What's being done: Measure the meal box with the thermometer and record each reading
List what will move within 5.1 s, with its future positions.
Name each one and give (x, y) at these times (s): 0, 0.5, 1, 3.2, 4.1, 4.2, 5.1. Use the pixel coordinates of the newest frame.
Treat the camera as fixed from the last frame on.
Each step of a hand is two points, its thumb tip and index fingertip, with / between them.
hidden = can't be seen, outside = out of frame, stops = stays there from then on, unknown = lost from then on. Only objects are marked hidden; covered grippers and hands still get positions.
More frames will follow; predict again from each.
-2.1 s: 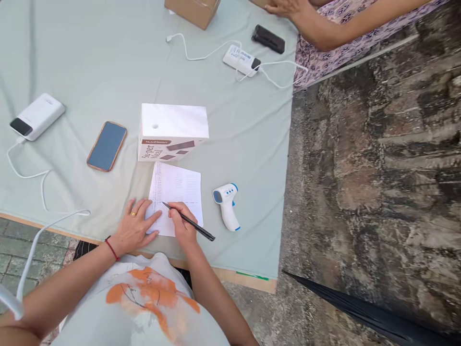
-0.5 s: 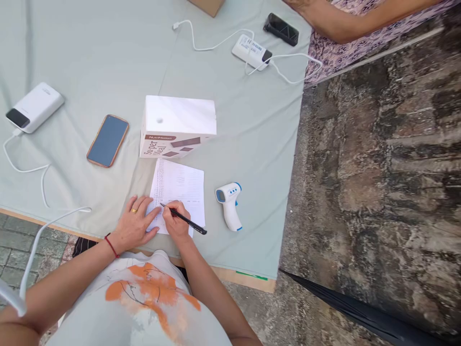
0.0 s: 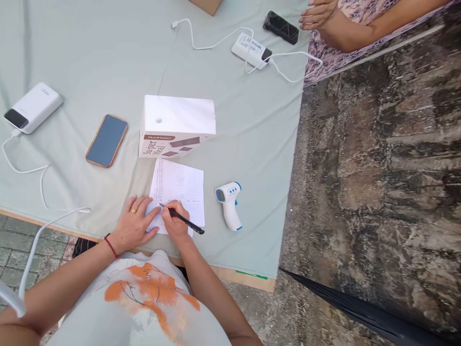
black pen: (182, 218) (185, 219) (183, 218) hidden hidden hidden (179, 203)
white and blue infrared thermometer: (229, 204) (229, 204) (229, 204) hidden (180, 184) (182, 184) (222, 203)
white Super Meal box: (176, 127) (176, 127) (176, 127) (163, 132) (164, 132) (164, 132) (172, 126)

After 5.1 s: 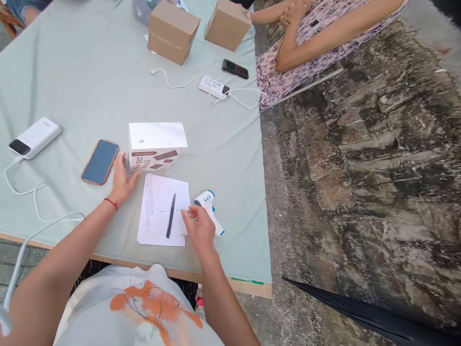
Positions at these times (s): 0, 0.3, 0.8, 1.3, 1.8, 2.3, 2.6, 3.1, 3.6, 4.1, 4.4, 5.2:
black pen: (171, 216) (174, 217) (201, 242) (189, 244) (199, 247) (174, 230) stops
right hand: (185, 210)/(188, 210) (175, 210)/(173, 203) (195, 233)/(193, 230) (183, 237)/(185, 231) (190, 234)/(188, 220) (157, 220)/(156, 222) (155, 219)/(154, 223) (154, 220)/(154, 224) (156, 220)/(155, 223) stops

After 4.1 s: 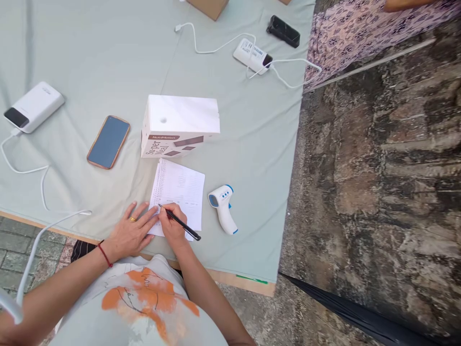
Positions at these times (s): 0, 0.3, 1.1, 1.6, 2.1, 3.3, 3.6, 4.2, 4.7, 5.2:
black pen: (180, 222) (181, 222) (182, 223) (182, 210) (182, 211) (182, 211) (182, 211) (182, 211) (182, 211) (191, 222)
white and blue infrared thermometer: (223, 208) (223, 208) (223, 208) (223, 208) (217, 197) (171, 176) (182, 185) (221, 197) (226, 206) (226, 206)
white Super Meal box: (180, 126) (180, 126) (180, 126) (180, 126) (174, 123) (169, 126) (171, 125) (175, 123) (179, 124) (179, 124)
left hand: (153, 235)/(160, 217) (153, 235)/(159, 217) (153, 235)/(160, 217) (150, 224)/(152, 209) (156, 146)/(144, 123) (148, 151)/(144, 138) (148, 152)/(139, 131) (147, 150)/(139, 133) (145, 223)/(155, 214) (154, 238)/(159, 219)
right hand: (164, 209)/(162, 213) (165, 208)/(162, 212) (166, 209)/(164, 212) (192, 205)/(181, 191) (211, 205)/(219, 198) (164, 181)/(163, 181) (172, 191)/(173, 188) (212, 201)/(223, 198) (189, 199)/(178, 197) (174, 211)/(173, 210)

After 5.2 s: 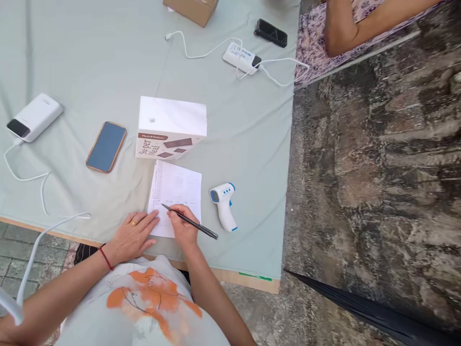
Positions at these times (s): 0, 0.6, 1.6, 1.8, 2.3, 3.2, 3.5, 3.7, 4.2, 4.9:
black pen: (190, 221) (181, 222) (182, 222) (182, 222) (183, 222) (182, 220) (172, 207) stops
white and blue infrared thermometer: (224, 205) (224, 205) (224, 205) (224, 205) (224, 205) (224, 205) (224, 205) (220, 198) (183, 172) (170, 168)
left hand: (155, 239)/(160, 220) (156, 239)/(160, 221) (156, 238)/(159, 220) (156, 238)/(159, 220) (156, 238)/(159, 220) (155, 237)/(158, 220) (147, 207)/(148, 188) (147, 174)/(130, 147) (145, 143)/(140, 131) (145, 143)/(143, 134)
right hand: (174, 211)/(173, 210) (163, 212)/(163, 215) (165, 212)/(164, 216) (165, 212)/(164, 215) (167, 212)/(165, 216) (178, 207)/(172, 199) (201, 203)/(195, 188) (211, 205)/(223, 193) (178, 181)/(174, 181) (164, 173)/(163, 173)

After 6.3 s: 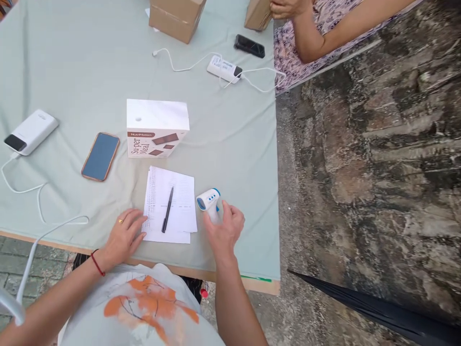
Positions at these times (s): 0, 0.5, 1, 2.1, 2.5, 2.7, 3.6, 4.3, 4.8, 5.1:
black pen: (168, 210) (173, 211) (182, 230) (173, 227) (174, 226) (174, 226) (174, 227) (177, 229) (174, 218) (174, 218)
left hand: (142, 230)/(149, 217) (152, 242)/(153, 224) (155, 244)/(155, 221) (155, 242)/(155, 221) (155, 242)/(154, 221) (154, 241)/(155, 221) (154, 241)/(154, 221) (153, 240)/(154, 221) (143, 197)/(136, 182) unknown
right hand: (206, 210)/(215, 203) (176, 204)/(172, 197) (173, 220)/(164, 212) (159, 220)/(157, 223) (161, 220)/(158, 223) (161, 220)/(159, 223) (162, 219)/(160, 223) (165, 219)/(163, 221) (188, 209)/(178, 196) (204, 210)/(216, 200)

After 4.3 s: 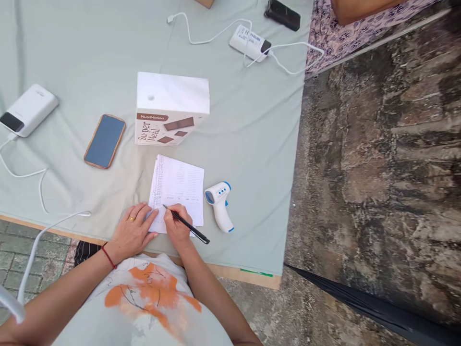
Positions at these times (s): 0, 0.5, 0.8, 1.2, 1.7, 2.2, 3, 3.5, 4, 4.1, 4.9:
black pen: (187, 224) (185, 213) (185, 213) (185, 213) (185, 213) (185, 213) (185, 213) (185, 213) (185, 213) (189, 210) (192, 222)
white and blue infrared thermometer: (220, 205) (220, 205) (216, 197) (205, 186) (180, 139) (179, 138) (203, 182) (210, 195) (215, 200) stops
white Super Meal box: (171, 109) (171, 109) (168, 113) (164, 118) (164, 119) (163, 119) (161, 113) (166, 116) (172, 119) stops
left hand: (156, 230)/(157, 211) (147, 187)/(140, 170) unknown
right hand: (169, 210)/(166, 212) (193, 201)/(184, 187) (210, 202)/(223, 193) (198, 192)/(194, 189) (174, 144)/(167, 147) (175, 143)/(167, 144) (193, 189)/(188, 183) (202, 203)/(208, 192) (188, 203)/(193, 195) (182, 201)/(185, 191) (168, 211)/(167, 211)

